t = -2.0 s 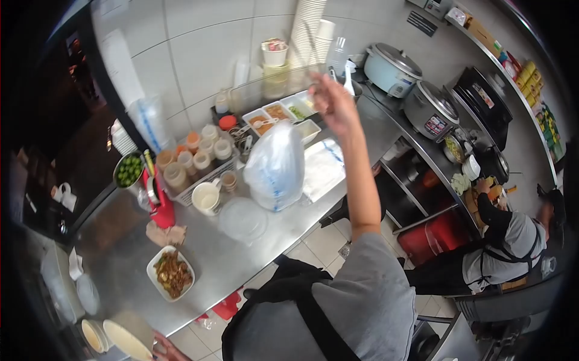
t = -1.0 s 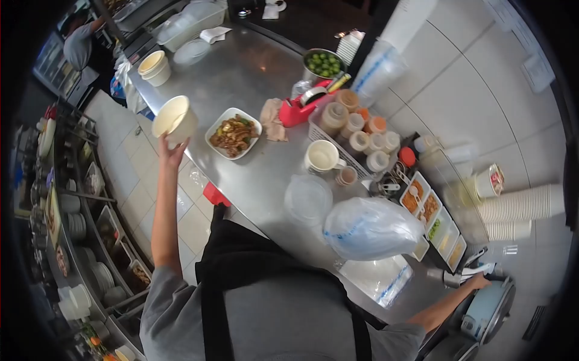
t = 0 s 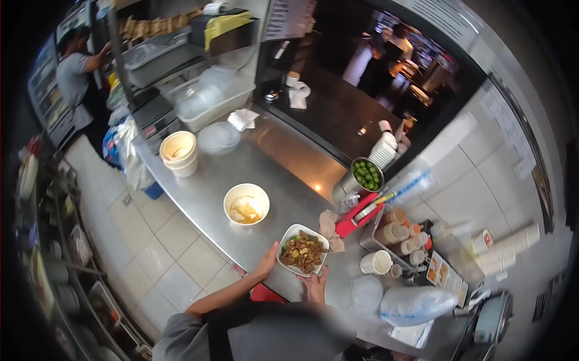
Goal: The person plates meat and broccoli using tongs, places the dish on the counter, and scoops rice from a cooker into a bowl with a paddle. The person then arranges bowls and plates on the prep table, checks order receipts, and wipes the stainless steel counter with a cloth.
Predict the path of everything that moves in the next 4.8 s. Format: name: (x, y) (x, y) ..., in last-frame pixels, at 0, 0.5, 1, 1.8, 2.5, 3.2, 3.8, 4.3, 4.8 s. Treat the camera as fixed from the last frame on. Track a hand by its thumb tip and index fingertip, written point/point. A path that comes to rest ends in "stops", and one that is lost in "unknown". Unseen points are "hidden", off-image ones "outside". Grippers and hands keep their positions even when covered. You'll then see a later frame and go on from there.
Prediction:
square white dish of meat and broccoli: (302, 251) (305, 227) (320, 127) (323, 118) stops
white order receipt: (214, 8) (214, 8) (214, 8) outside (285, 74) stops
round clear plastic lid: (367, 293) (367, 293) (367, 293) (367, 293) (367, 293) (367, 293) (367, 293) (354, 304) (243, 149)
left hand: (275, 243)/(284, 242) (259, 184)/(290, 183) (193, 18)/(186, 12) (201, 5)/outside (256, 100)/(258, 102) (246, 108)/(249, 110) (356, 287)/(365, 274) (344, 306)/(353, 291) (200, 190)/(188, 173)
right hand: (313, 273)/(319, 265) (329, 245)/(328, 234) (325, 137)/(329, 138) (322, 116)/(329, 128) (354, 157)/(365, 157) (327, 220)/(333, 219) (349, 320)/(350, 316) (358, 313)/(368, 312) (252, 157)/(264, 145)

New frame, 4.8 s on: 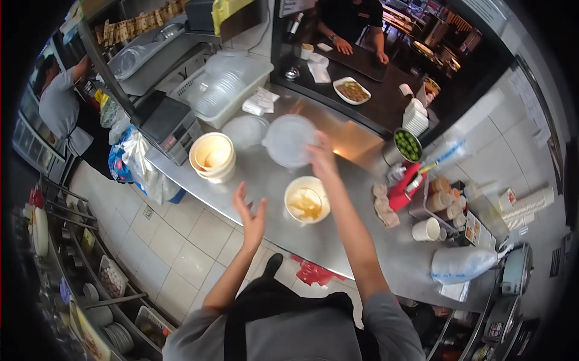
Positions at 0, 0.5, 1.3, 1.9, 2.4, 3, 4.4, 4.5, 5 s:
paper tub with sauce residue: (308, 200) (308, 200) (209, 138) (228, 147) (228, 147) hidden hidden hidden hidden
stack of used paper tubs: (213, 157) (213, 157) (213, 156) (231, 154) stops
round clear plastic lid: (291, 141) (250, 128) (250, 128) (250, 128) (250, 128) hidden hidden hidden hidden
beige wiping cloth: (385, 206) (385, 206) (385, 206) (385, 206) (390, 275) (433, 300) hidden hidden hidden
steel rice cooker lid with black handle: (512, 321) (512, 321) (512, 321) (512, 321) (512, 321) (512, 321) (513, 318) (512, 318) (523, 301)
left hand: (265, 202)/(244, 185) (190, 159)/(184, 156) (187, 143)/(192, 149) (321, 171)/(320, 156) (387, 281)/(389, 278) (442, 299)/(443, 295) (495, 290)/(497, 285) (499, 291)/(501, 287) (522, 269)/(524, 268)
right hand: (307, 150)/(317, 134) (315, 161)/(322, 157) (282, 167)/(284, 165) (383, 259)/(376, 252) (420, 341)/(419, 337) (438, 300)/(436, 298) (515, 325)/(520, 325) (514, 327)/(519, 326) (524, 313)/(529, 311)

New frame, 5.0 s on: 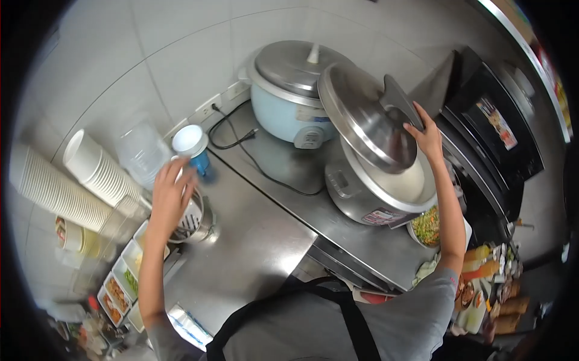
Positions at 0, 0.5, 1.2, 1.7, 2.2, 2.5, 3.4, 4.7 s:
steel rice cooker lid with black handle: (366, 117) (327, 77) (332, 77) stops
small round white bowl: (188, 139) (189, 139) (177, 261) (180, 299) (185, 300) (176, 308) (197, 318) (334, 247)
white slotted rice paddle: (191, 215) (191, 215) (191, 215) (191, 215) (191, 215) (191, 215) (184, 204) (397, 140)
left hand: (191, 184)/(192, 170) (187, 151)/(189, 152) (150, 268)/(157, 252) (157, 302)/(173, 279) (166, 307)/(174, 287) (160, 316)/(165, 295) (176, 321)/(187, 307) (309, 222)/(349, 223)
right hand: (407, 126)/(416, 103) (350, 79)/(354, 57) (177, 245)/(170, 244) (187, 292)/(176, 277) (199, 320)/(195, 310) (147, 248)/(148, 248) (165, 194)/(171, 191) (409, 150)/(408, 142)

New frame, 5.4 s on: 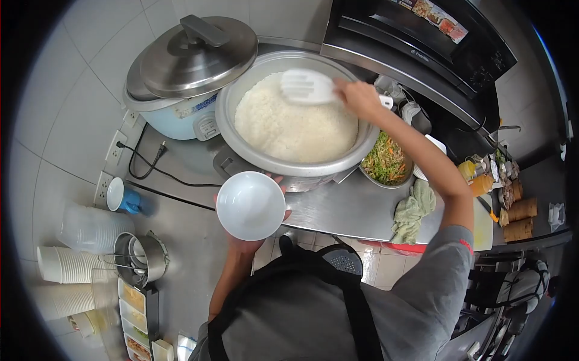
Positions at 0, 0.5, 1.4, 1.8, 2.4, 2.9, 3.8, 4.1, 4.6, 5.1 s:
small round white bowl: (251, 206) (248, 203) (279, 93) (246, 110) (222, 116) (230, 119) (262, 107) (234, 100) (225, 108) (265, 95)
white slotted rice paddle: (324, 89) (302, 127) (317, 77) (336, 96) (326, 134) (331, 112) (307, 83) (299, 97) (303, 134) (300, 82)
left hand: (215, 193)/(262, 174) (214, 193)/(260, 174) (237, 80)/(269, 70) (206, 102)/(240, 93) (177, 112)/(218, 98) (199, 110)/(224, 98) (228, 93)/(255, 88) (200, 88)/(232, 80) (188, 97)/(223, 86) (234, 81)/(254, 78)
right hand: (335, 97)/(333, 90) (318, 130)/(314, 121) (339, 92)/(344, 83) (350, 99)/(345, 90) (339, 131)/(330, 122) (345, 114)/(341, 114) (350, 107)/(325, 84) (310, 98)/(301, 89) (315, 128)/(308, 124) (333, 111)/(316, 86)

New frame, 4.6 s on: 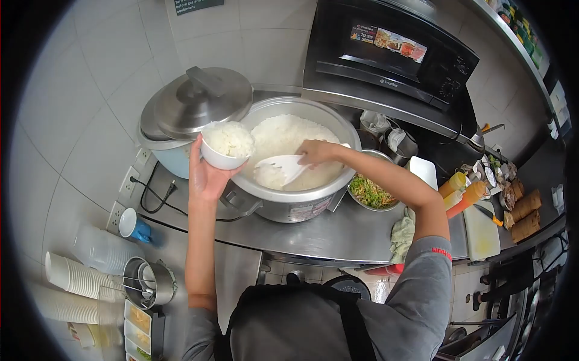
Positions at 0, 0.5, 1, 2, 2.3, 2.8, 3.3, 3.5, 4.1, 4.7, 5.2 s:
small round white bowl: (226, 145) (257, 135) (259, 145) (258, 141) (256, 138) (256, 137) (253, 138) (251, 132) (241, 131) (144, 209) outside
white slotted rice paddle: (291, 166) (281, 123) (286, 125) (282, 125) (281, 121) (279, 129) (281, 125) (289, 109) (273, 116) (138, 195) (133, 274)
left hand: (198, 136)/(224, 129) (232, 124)/(249, 122) (229, 132)/(252, 128) (227, 127)/(254, 123) (226, 129)/(251, 123) (229, 131)/(247, 120) (225, 128)/(246, 119) (221, 127)/(244, 116) (214, 141)/(228, 122) (122, 234)/(131, 196) outside/(148, 360)
right hand: (302, 161)/(297, 159) (312, 144)/(296, 125) (325, 134)/(299, 119) (319, 143)/(292, 126) (312, 145)/(298, 119) (311, 153)/(300, 127) (313, 153)/(298, 128) (312, 150)/(303, 119) (279, 168)/(288, 128) (197, 226)/(151, 202) (143, 278)/(137, 272)

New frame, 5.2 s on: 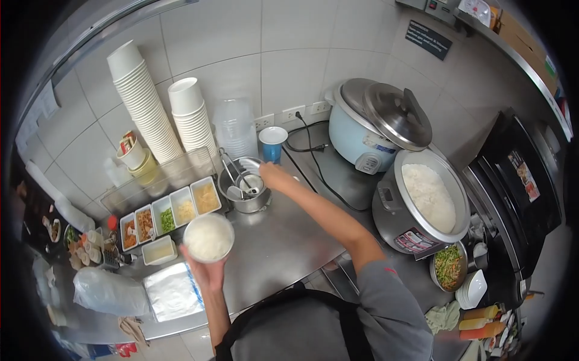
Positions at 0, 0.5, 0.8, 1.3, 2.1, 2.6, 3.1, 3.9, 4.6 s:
beige wiping cloth: (132, 329) (132, 329) (132, 329) (132, 329) (132, 329) (132, 329) (132, 329) (125, 326) (119, 322)
steel rice cooker lid with black handle: (398, 116) (397, 114) (403, 120) (437, 188) hidden hidden hidden hidden hidden
small round white bowl: (208, 238) (195, 257) (187, 268) (176, 285) (172, 332) outside (53, 295) (45, 236) (45, 236)
white slotted rice paddle: (253, 168) (251, 187) (251, 187) (251, 187) (251, 187) (251, 187) hidden hidden hidden
right hand: (266, 178)/(263, 170) (411, 104)/(414, 91) (426, 122)/(429, 104) (460, 187)/(463, 164) (202, 341)/(164, 293) outside (58, 302)/(48, 278) (51, 239)/(50, 224) (111, 322)/(113, 320)

